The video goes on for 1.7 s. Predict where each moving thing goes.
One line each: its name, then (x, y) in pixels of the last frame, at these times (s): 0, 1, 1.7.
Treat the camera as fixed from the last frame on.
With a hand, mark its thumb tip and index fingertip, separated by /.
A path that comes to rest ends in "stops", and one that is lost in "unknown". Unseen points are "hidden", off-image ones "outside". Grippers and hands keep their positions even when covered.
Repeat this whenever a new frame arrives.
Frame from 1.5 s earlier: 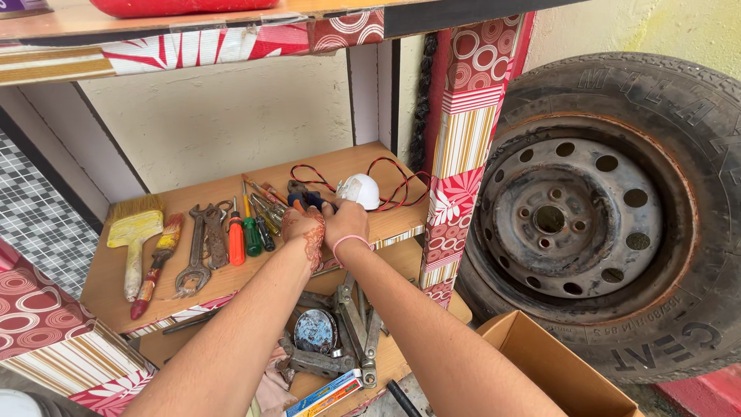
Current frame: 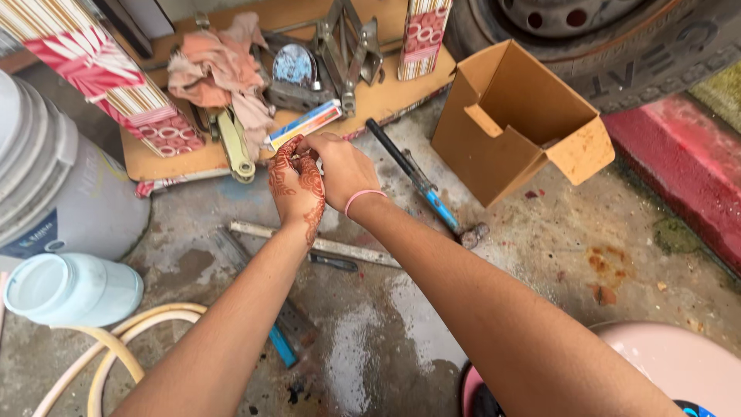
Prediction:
long white metal bar: (317, 244) (330, 243) (292, 259)
left hand: (304, 156)/(303, 141) (313, 252)/(297, 231) (275, 280)/(232, 263)
right hand: (310, 167)/(305, 153) (343, 255)/(345, 236) (296, 266)/(301, 256)

